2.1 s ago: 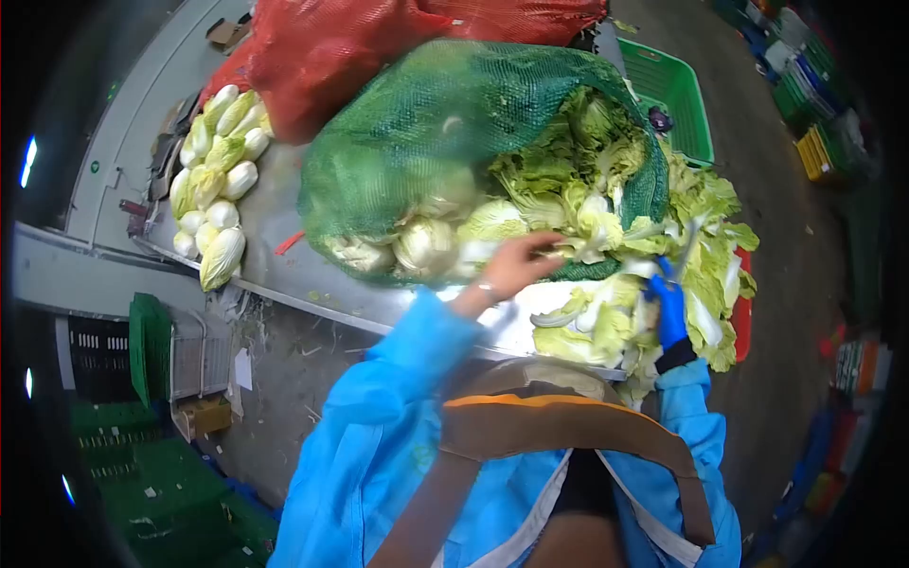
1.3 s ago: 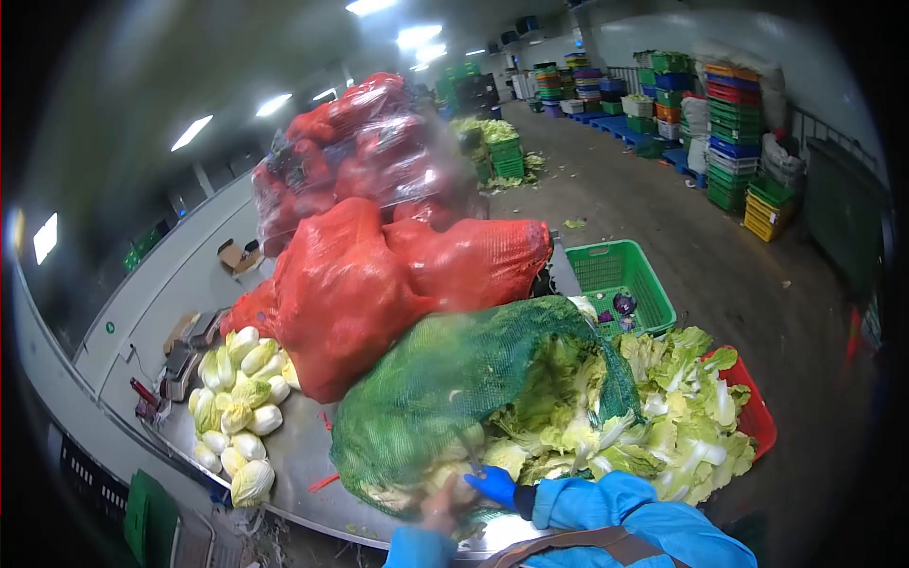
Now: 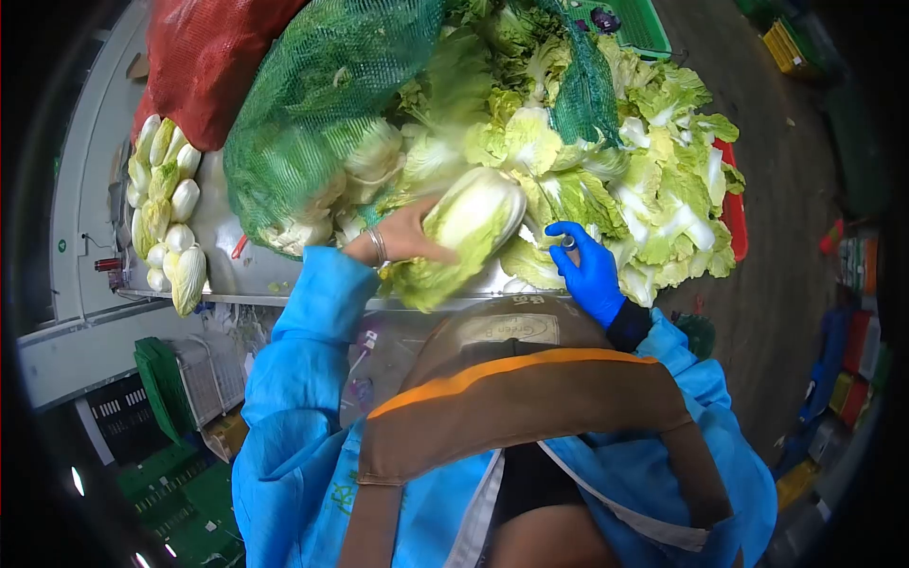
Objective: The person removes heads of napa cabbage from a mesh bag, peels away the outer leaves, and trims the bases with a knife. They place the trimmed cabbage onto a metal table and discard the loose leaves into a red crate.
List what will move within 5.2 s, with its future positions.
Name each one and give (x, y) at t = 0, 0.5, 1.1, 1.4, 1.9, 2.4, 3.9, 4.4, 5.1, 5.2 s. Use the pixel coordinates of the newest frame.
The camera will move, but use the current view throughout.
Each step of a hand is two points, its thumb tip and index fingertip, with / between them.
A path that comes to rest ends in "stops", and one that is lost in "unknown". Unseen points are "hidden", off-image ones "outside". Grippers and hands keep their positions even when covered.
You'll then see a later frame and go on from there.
curved knife with wooden handle: (564, 241) (531, 205) (528, 198) (523, 189) (535, 175) (497, 143) (528, 127) (550, 132) (552, 148) (553, 161)
napa cabbage head: (462, 231) (478, 210) (473, 209) (468, 220) (462, 232) (477, 243) (440, 142) (456, 174) (443, 157) (453, 167)
left hand: (459, 258)/(458, 198) (467, 264)/(440, 207) (467, 262)/(438, 206) (465, 269)/(432, 212) (483, 276)/(452, 192) (449, 216)/(445, 179) (463, 224)/(391, 148) (394, 165)/(376, 122) (449, 162)/(431, 112) (461, 171)/(428, 113)
right hand: (554, 253)/(553, 233) (546, 231)/(544, 216) (548, 221)/(549, 208) (547, 216)/(548, 205) (499, 221)/(506, 182) (476, 185)/(493, 174) (500, 158)/(492, 148) (499, 191)/(510, 176) (527, 227)/(516, 160) (526, 230)/(516, 171)

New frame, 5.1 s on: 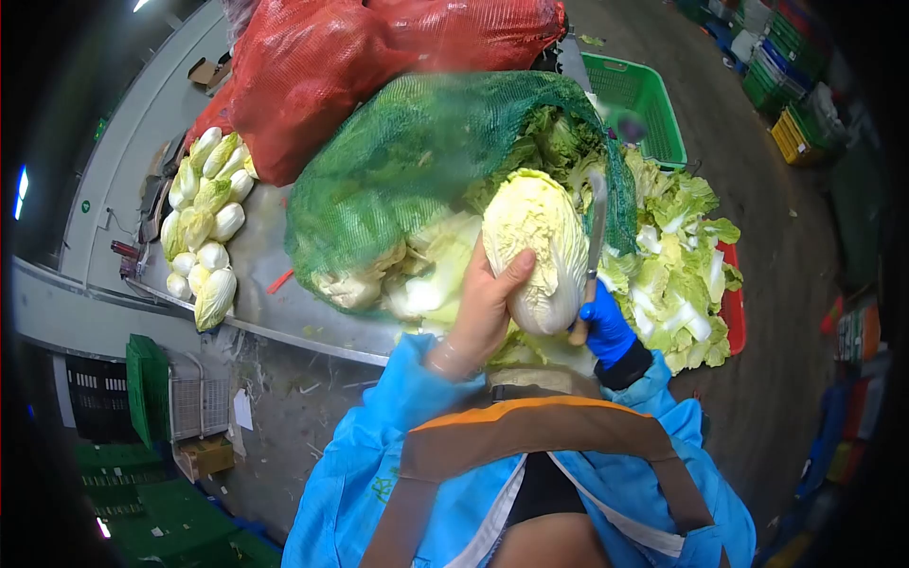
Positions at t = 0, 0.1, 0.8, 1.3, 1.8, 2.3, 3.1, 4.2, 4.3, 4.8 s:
curved knife with wooden handle: (594, 253) (591, 263) (616, 256) (600, 265) (592, 271) (605, 269) (640, 260) (536, 265) (515, 248) (470, 254)
napa cabbage head: (535, 251) (537, 261) (563, 236) (549, 245) (550, 260) (556, 250) (548, 242) (498, 231) (429, 224) (208, 202)
left hand: (535, 255)/(516, 214) (542, 263)/(515, 215) (515, 299)/(507, 238) (535, 229)/(508, 178) (534, 213)/(531, 185) (526, 215)/(519, 203) (536, 212)/(529, 180) (458, 260)/(467, 227) (350, 251)/(388, 226) (175, 215)/(183, 233)
right hand: (571, 310)/(564, 260) (568, 314)/(560, 268) (584, 286)/(577, 270) (589, 284)/(567, 281) (613, 285)/(559, 274) (592, 291)/(573, 277) (607, 275)/(619, 235) (507, 281)/(503, 228) (473, 274)/(469, 241) (446, 275)/(446, 264)

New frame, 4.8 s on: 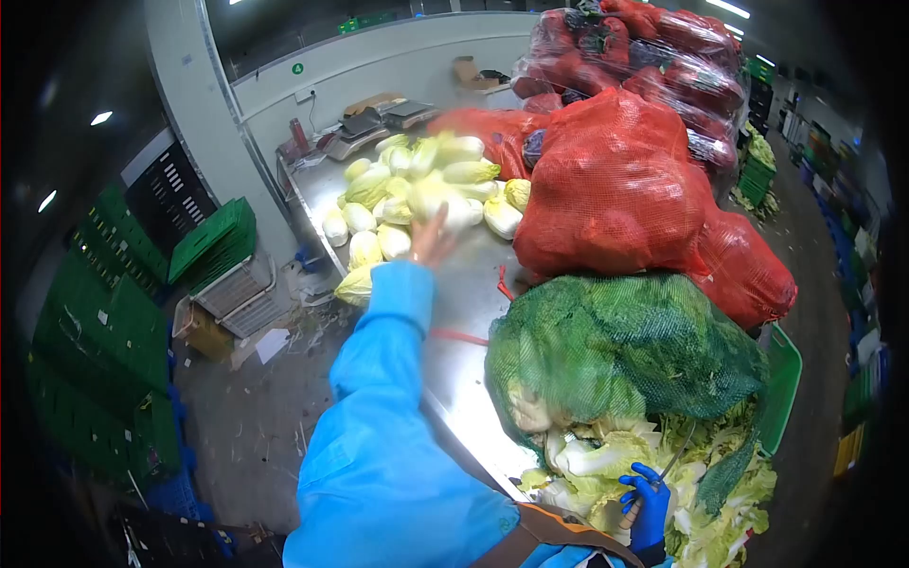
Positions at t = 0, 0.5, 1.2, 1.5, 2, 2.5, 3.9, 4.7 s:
curved knife with wooden handle: (663, 476) (610, 462) (694, 528) (752, 549) (645, 445) (662, 481) (696, 546) (652, 550)
napa cabbage head: hidden hidden hidden hidden (585, 388) (651, 452) (646, 527) (649, 527)
green mesh bag: (618, 348) (618, 348) (618, 348) (618, 348) (651, 327) (689, 357) stops
bunch of loose cabbage leaves: (589, 469) (587, 480) (674, 519) (707, 552) stops
left hand: (440, 206)/(419, 219) (586, 468)/(590, 443) (651, 558)/(662, 513) (642, 457)/(657, 430) (597, 333)/(574, 317) (637, 461)/(647, 409) (632, 540)/(642, 499) (627, 544)/(658, 510)
right hand: (640, 480)/(638, 468) (601, 464)/(582, 452) (681, 528)/(686, 512) (738, 546)/(743, 538) (632, 446)/(619, 441) (646, 481)/(638, 484) (681, 556)/(697, 538) (642, 563)/(648, 557)

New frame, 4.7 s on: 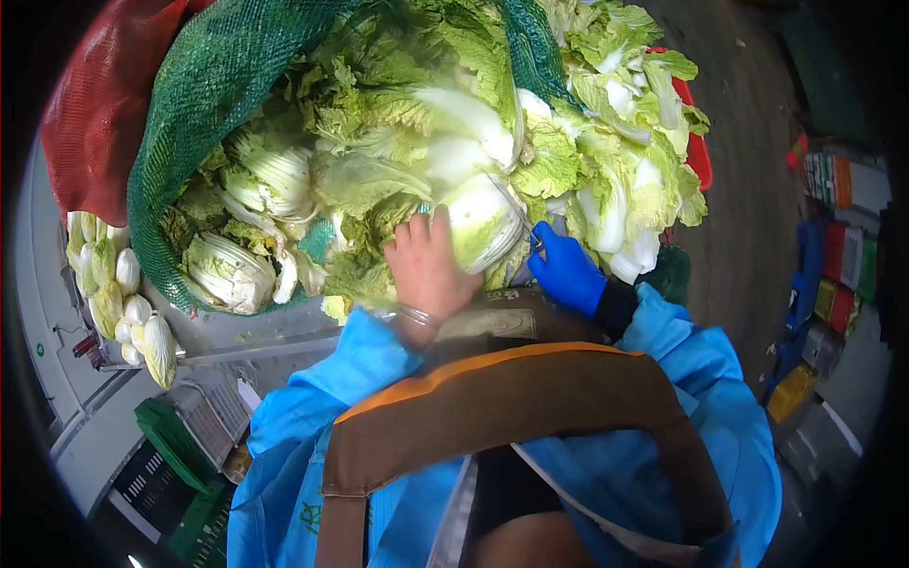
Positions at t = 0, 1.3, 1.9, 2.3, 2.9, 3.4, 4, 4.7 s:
curved knife with wooden handle: (528, 230) (524, 181) (484, 200) (460, 243) (401, 197) (484, 213) (460, 154) (495, 206)
napa cabbage head: (466, 231) (456, 237) (442, 255) (428, 273) (421, 264) (292, 280) (402, 241) (404, 240)
left hand: (468, 273)/(443, 209) (413, 231)/(399, 204) (421, 217)/(438, 206) (457, 296)/(393, 222) (443, 290)/(385, 248) (336, 388)/(262, 284) (288, 276)/(271, 189) (366, 279)/(313, 216)
right hand: (532, 257)/(535, 241) (493, 211)/(486, 186) (464, 289)/(467, 208) (450, 305)/(423, 227) (404, 248)/(397, 218) (428, 320)/(403, 197) (493, 234)/(431, 208) (466, 295)/(445, 186)

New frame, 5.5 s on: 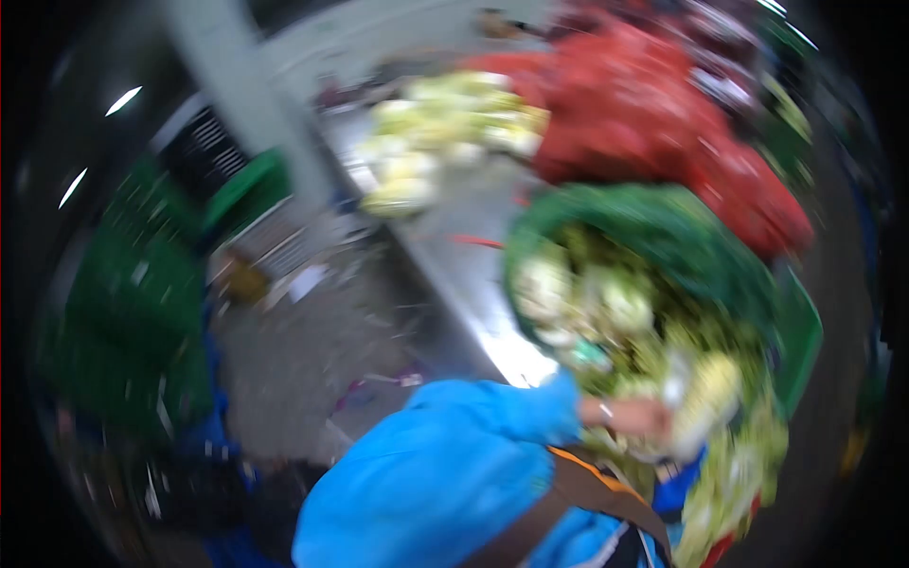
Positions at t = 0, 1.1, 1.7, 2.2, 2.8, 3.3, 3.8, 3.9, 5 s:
curved knife with wooden handle: hidden (725, 437) (692, 437) (704, 432) (692, 445) (675, 462) (704, 435) (705, 436) (665, 382)
napa cabbage head: (702, 405) (682, 386) (652, 390) (634, 396) (656, 390) (668, 405) (657, 408) (660, 407) (472, 157)
left hand: (648, 434)/(653, 424) (654, 397)/(659, 367) (672, 337)/(672, 322) (674, 344)/(676, 325) (628, 467)/(620, 461) (709, 384)/(714, 360) (699, 408)/(706, 386) (695, 415)/(699, 401) (470, 147)/(466, 145)
right hand: (693, 449)/(695, 432) (709, 440)/(710, 411) (690, 437)/(675, 427) (682, 443)/(691, 408) (695, 433)/(679, 421) (696, 442)/(687, 419) (685, 442)/(686, 423) (691, 439)/(688, 424) (644, 388)/(646, 376)

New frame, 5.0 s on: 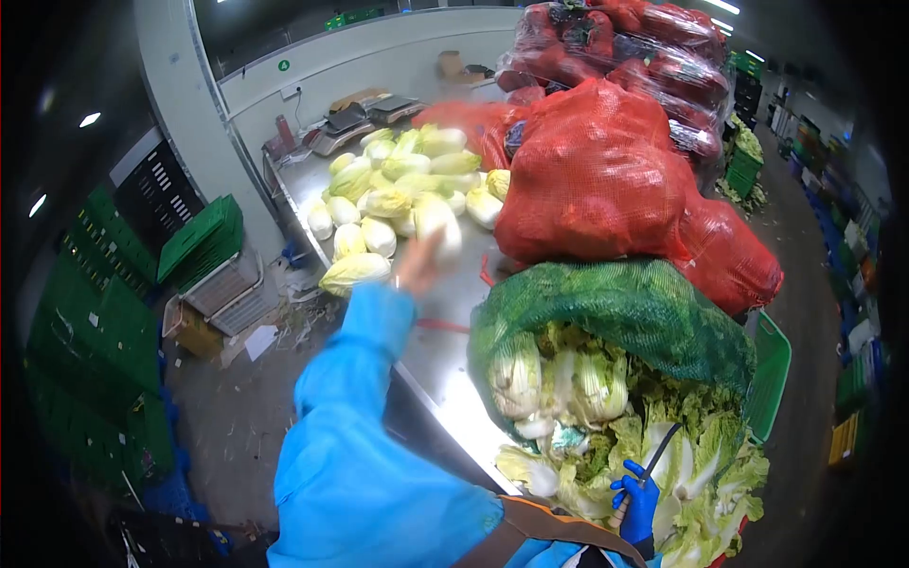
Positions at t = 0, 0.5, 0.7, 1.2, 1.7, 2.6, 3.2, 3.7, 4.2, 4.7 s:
curved knife with wooden handle: (648, 471) (633, 494) (602, 500) (656, 507) (723, 549) (724, 507) (673, 497) (650, 497) (654, 472) (591, 493)
napa cabbage head: (436, 227) (408, 167) stops
napa cabbage head: (517, 376) (517, 376) (517, 376) (517, 376) (517, 376) (517, 376) (538, 389) (536, 402) (558, 421) (547, 489)
bunch of loose cabbage leaves: (696, 511) (696, 511) (696, 511) (708, 501) (740, 517) (705, 519) stops
left hand: (442, 239)/(435, 231) (562, 376)/(573, 359) (573, 478)/(600, 450) (598, 526)/(638, 486) (702, 512)/(724, 507) outside/(724, 563) (570, 363)/(566, 352) (573, 368)/(552, 359) (603, 420)/(593, 382) (564, 491)/(561, 449)
right hand: (627, 480)/(628, 466) (607, 503)/(607, 490) (607, 480)/(599, 465) (637, 517)/(637, 502) (709, 540)/(706, 541) (709, 509)/(703, 513) (644, 508)/(637, 501) (630, 504)/(622, 501) (632, 480)/(621, 475) (595, 471)/(583, 480)

